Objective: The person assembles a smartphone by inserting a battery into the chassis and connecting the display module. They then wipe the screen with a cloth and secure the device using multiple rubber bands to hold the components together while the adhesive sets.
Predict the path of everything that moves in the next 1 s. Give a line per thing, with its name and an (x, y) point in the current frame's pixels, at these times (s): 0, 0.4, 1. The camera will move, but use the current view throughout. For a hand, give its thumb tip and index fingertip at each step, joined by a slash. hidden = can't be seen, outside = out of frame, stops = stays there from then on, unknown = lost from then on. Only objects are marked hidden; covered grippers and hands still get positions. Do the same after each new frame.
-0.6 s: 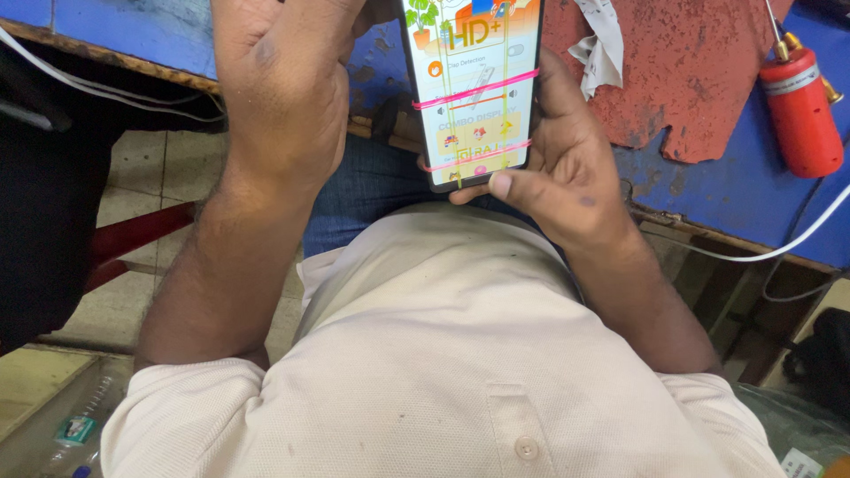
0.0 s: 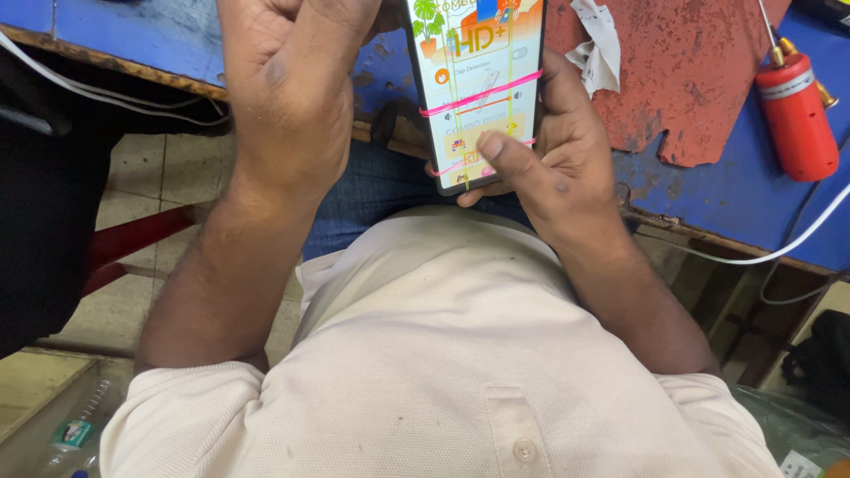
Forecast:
right hand: (487, 136)/(510, 46) (560, 101)/(507, 57) (486, 171)/(499, 65)

